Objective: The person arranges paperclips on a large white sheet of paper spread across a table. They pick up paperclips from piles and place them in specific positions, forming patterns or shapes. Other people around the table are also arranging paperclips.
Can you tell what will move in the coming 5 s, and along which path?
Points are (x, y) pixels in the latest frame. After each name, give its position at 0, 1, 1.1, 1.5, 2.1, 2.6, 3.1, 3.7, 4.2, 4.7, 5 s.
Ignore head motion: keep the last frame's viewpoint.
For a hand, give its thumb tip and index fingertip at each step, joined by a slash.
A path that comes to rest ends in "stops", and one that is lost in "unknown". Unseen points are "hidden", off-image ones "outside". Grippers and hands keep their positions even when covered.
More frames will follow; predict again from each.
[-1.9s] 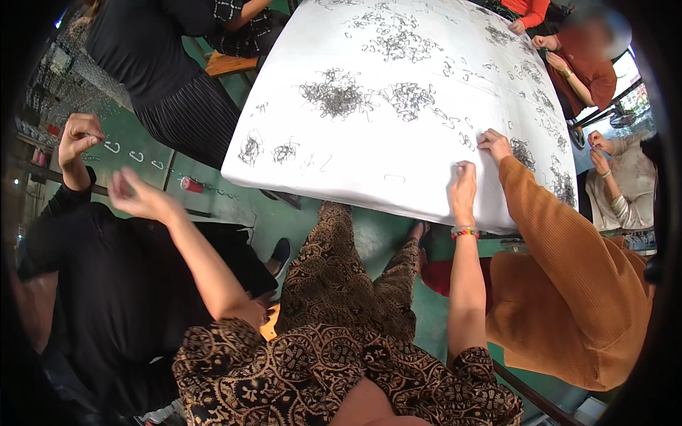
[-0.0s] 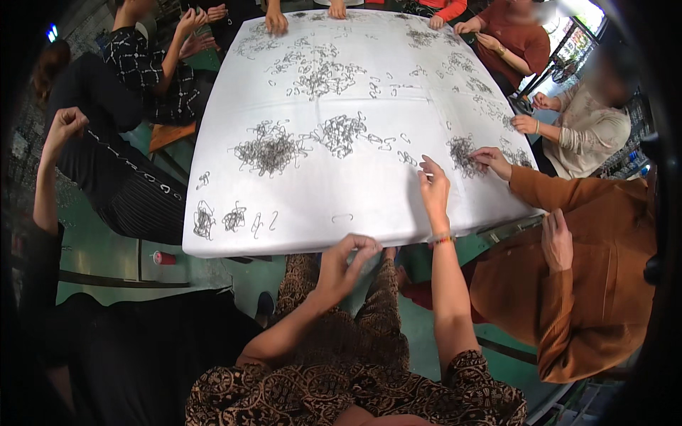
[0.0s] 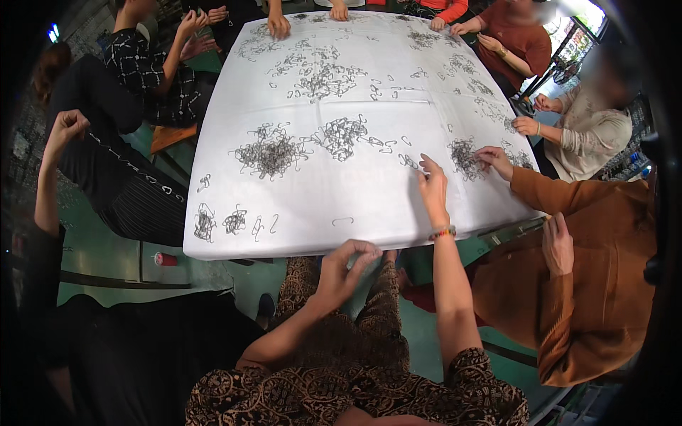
chain of linked metal hooks: hidden (392, 248) (395, 246) (404, 254) (402, 260) (405, 256) (391, 268) (405, 256) (399, 266) (411, 273) (404, 284)
left hand: (371, 252)/(372, 251) (379, 258)/(381, 248) (367, 245)/(368, 230) (297, 155)/(291, 162) (361, 227)/(363, 229) (397, 252)/(398, 247) (382, 266)/(383, 262) (393, 258)/(393, 252) (374, 241)/(375, 221) (303, 157)/(301, 158) (310, 178)/(309, 178)
right hand: (421, 174)/(424, 157) (399, 251)/(411, 233) (401, 250)/(415, 233) (412, 256)/(427, 241) (405, 265)/(419, 249) (400, 268)/(415, 254) (416, 160)/(419, 159) (413, 255)/(414, 255) (416, 264)/(417, 265) (420, 272)/(423, 273) (418, 280)/(421, 281)

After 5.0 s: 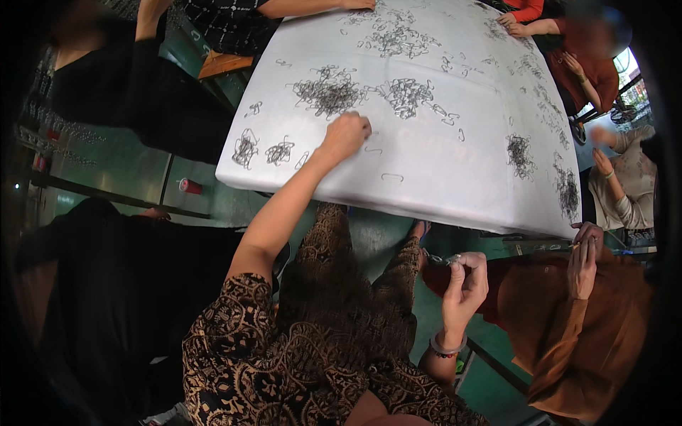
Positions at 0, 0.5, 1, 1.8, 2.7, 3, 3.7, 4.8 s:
chain of linked metal hooks: (441, 260) (437, 266) (434, 266) (424, 246) (445, 232) (445, 234) (433, 236) (425, 246)
thin wire S-hook: (373, 150) (373, 150) (373, 150) (373, 150) (373, 150) (381, 160) (401, 184) hidden
left hand: (366, 131)/(364, 131) (389, 138)/(390, 138) (408, 176)/(410, 173) (437, 249)/(442, 241) (435, 233)/(437, 227) (435, 238)/(437, 228) (400, 177)/(401, 177) (426, 246)/(429, 241)
right hand: (456, 260)/(459, 261) (448, 271)/(449, 273) (441, 267)/(445, 270) (470, 216)/(475, 205) (455, 235)/(479, 217) (453, 237)/(479, 227) (444, 239)/(464, 232) (445, 130)/(438, 123)

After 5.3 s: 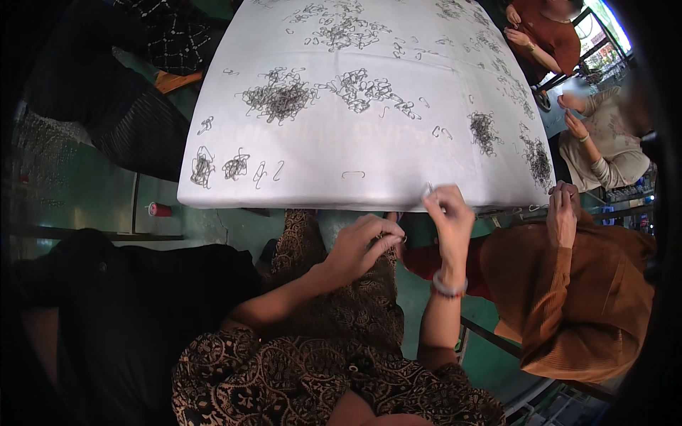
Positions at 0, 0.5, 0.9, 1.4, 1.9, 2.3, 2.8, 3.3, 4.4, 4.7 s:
chain of linked metal hooks: (401, 239) (407, 239) (389, 237) (392, 236) (386, 255) (405, 247) (405, 251) (412, 251) (388, 232) (389, 241)
left hand: (395, 240)/(397, 232) (397, 239)/(397, 232) (379, 237)/(381, 223) (295, 120)/(293, 121) (364, 181)/(364, 179) (403, 245)/(406, 238) (400, 251)/(400, 247) (406, 251)/(409, 242) (282, 121)/(284, 117) (308, 127)/(309, 122)
right hand: (423, 203)/(426, 200) (414, 247)/(419, 245) (403, 240)/(410, 238) (402, 241)/(409, 238) (398, 256)/(405, 256) (402, 251)/(409, 250) (453, 139)/(456, 133) (440, 191)/(434, 181) (422, 230)/(416, 221) (419, 233)/(417, 227)

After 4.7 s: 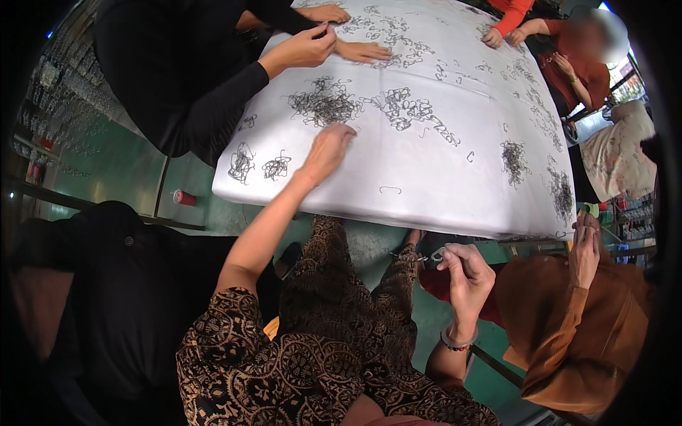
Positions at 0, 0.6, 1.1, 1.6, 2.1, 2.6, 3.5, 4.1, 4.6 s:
chain of linked metal hooks: (420, 257) (450, 256) (454, 256) (457, 256) (461, 255) (440, 261) (436, 273) (440, 265) hidden
silver C-shaped hook: (470, 157) (470, 157) (470, 157) (469, 173) hidden hidden hidden hidden hidden
left hand: (352, 138)/(353, 134) (445, 258)/(449, 250) (439, 259)/(443, 252) (432, 254)/(435, 247) (450, 253)/(454, 246) (367, 152)/(370, 145) (344, 129)/(340, 132) (439, 264)/(442, 258) (440, 253)/(443, 248)
right hand: (448, 253)/(448, 247) (451, 260)/(455, 251) (477, 162)/(478, 151) (473, 174)/(472, 175) (475, 254)/(478, 247) (469, 254)/(469, 250) (457, 266)/(454, 258) (446, 264)/(446, 261) (478, 184)/(474, 178)

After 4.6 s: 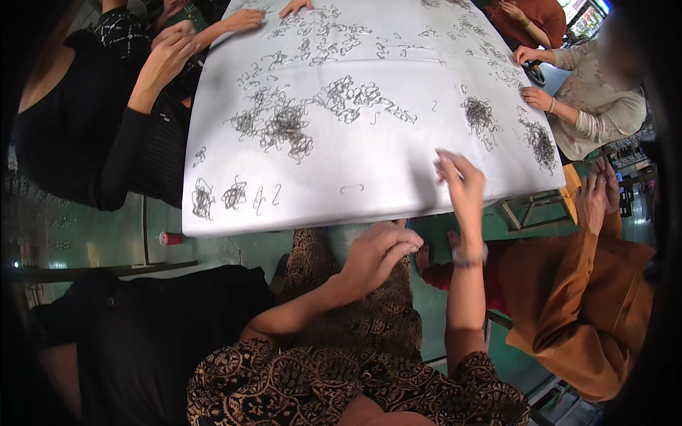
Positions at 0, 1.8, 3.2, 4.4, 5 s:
chain of linked metal hooks: hidden (399, 254) (383, 282) (417, 239) (412, 249)
left hand: (412, 248)/(414, 241) (294, 162)/(295, 154) (417, 248)/(419, 244) (340, 181)/(338, 172) (282, 134)/(283, 136)
right hand: (443, 160)/(438, 154) (423, 251)/(439, 242) (411, 122)/(413, 120) (447, 227)/(447, 222) (439, 239)/(436, 235)

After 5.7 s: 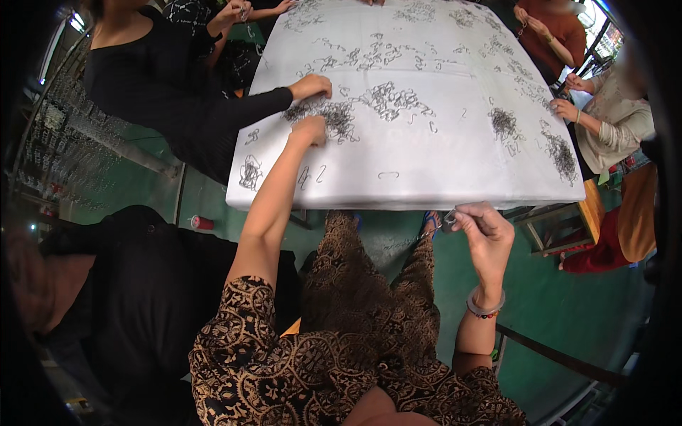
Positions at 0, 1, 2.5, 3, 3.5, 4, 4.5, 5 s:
chain of linked metal hooks: (435, 229) (436, 221) (193, 213) (176, 194) (111, 192) (87, 173) hidden hidden
silver C-shaped hook: (433, 127) (433, 127) (433, 127) (433, 127) (433, 127) (436, 119) (443, 140) (455, 159)
left hand: (325, 144)/(322, 139) (444, 212)/(446, 206) (127, 173)/(122, 172) (144, 177)/(138, 193) (147, 181)/(148, 190) (151, 193)/(147, 206) (411, 120)/(404, 118) (413, 160)/(413, 160)
right hand: (460, 214)/(459, 209) (456, 213)/(455, 207) (494, 209)/(493, 194) (489, 210)/(487, 195) (456, 144)/(454, 143) (435, 132)/(438, 133) (439, 164)/(449, 155) (439, 176)/(455, 161)

